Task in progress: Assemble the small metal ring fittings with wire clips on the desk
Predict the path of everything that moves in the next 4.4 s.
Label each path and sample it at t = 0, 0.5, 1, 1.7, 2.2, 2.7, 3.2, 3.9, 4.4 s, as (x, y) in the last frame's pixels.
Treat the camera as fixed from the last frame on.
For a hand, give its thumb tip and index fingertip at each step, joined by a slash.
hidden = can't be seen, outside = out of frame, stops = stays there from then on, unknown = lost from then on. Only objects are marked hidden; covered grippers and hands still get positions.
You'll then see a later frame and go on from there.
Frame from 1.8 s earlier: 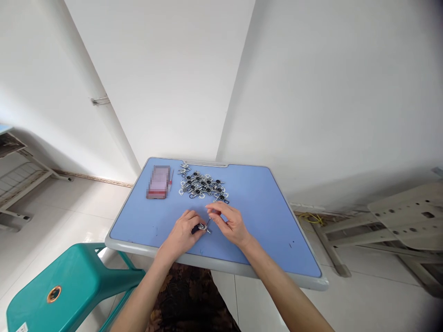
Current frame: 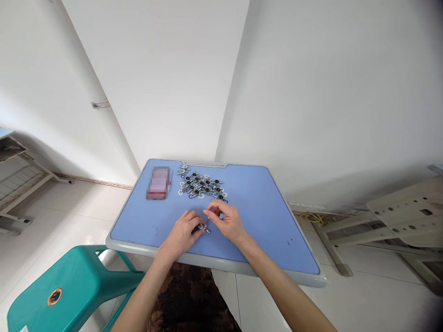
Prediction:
thin metal hand tool: (208, 219) (203, 213) (198, 210) (204, 214) (207, 217) (205, 221) (215, 209) (204, 213) (204, 215)
right hand: (205, 210)/(207, 212) (196, 202)/(198, 203) (189, 196)/(194, 198) (201, 203)/(207, 206) (204, 216)/(208, 218) (208, 222)/(205, 224) (211, 198)/(208, 205) (207, 204)/(203, 210) (208, 205)/(204, 213)

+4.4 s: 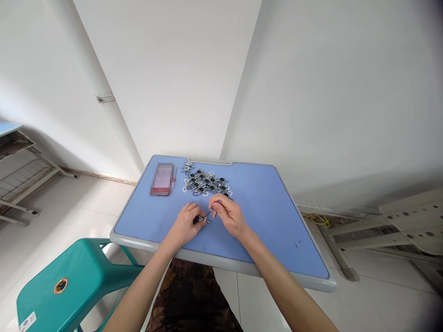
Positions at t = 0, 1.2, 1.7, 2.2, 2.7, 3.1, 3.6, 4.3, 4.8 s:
small black and silver ring fitting: (201, 219) (201, 219) (201, 219) (202, 219) (201, 218) (203, 216) (206, 205) stops
thin metal hand tool: (209, 213) (206, 212) (207, 213) (207, 212) (206, 211) (205, 205) (210, 197) (214, 195) (215, 199)
left hand: (205, 220)/(205, 220) (205, 221)/(205, 220) (205, 221)/(205, 220) (205, 221)/(205, 220) (204, 220)/(204, 219) (204, 217)/(208, 216) (209, 208)/(214, 206) stops
right hand: (214, 203)/(210, 211) (208, 203)/(200, 200) (208, 205)/(199, 200) (210, 205)/(200, 202) (208, 207)/(199, 207) (202, 200)/(198, 196) (209, 189)/(206, 186) (212, 184)/(212, 184) (212, 186)/(214, 187)

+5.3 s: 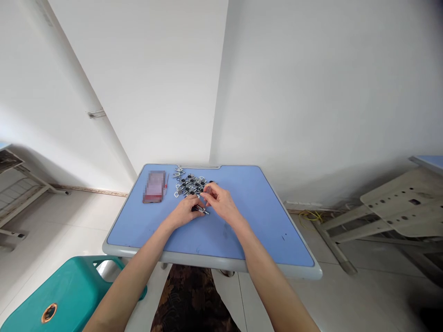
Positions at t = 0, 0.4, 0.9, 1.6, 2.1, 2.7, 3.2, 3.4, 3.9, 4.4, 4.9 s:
right hand: (203, 193)/(203, 194) (206, 192)/(202, 189) (201, 199)/(199, 199) (198, 200)/(201, 203) (198, 200)/(195, 192) (199, 196)/(200, 199) (202, 196)/(193, 194) (204, 195)/(196, 192) (201, 196)/(190, 191) (204, 196)/(195, 190) (207, 194)/(200, 191)

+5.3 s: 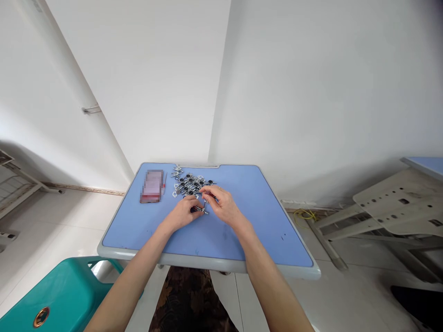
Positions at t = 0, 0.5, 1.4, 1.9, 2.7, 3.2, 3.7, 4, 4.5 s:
right hand: (207, 195)/(200, 192) (206, 193)/(197, 189) (207, 190)/(199, 186) (201, 189)/(207, 193) (205, 186)/(212, 191) (204, 188)/(212, 193) (204, 188)/(211, 192) (204, 187)/(211, 192) (203, 189)/(207, 192)

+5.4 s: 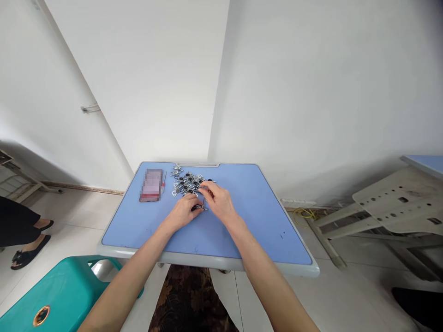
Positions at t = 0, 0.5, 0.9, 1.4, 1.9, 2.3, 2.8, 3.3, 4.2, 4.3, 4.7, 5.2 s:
right hand: (201, 189)/(197, 186) (204, 188)/(198, 184) (205, 187)/(200, 185) (202, 188)/(202, 191) (207, 189)/(197, 184) (205, 188)/(199, 189) (205, 190)/(197, 187) (200, 189)/(200, 192) (205, 191)/(201, 188) (206, 191)/(202, 188) (207, 190)/(202, 187) (204, 191)/(204, 193)

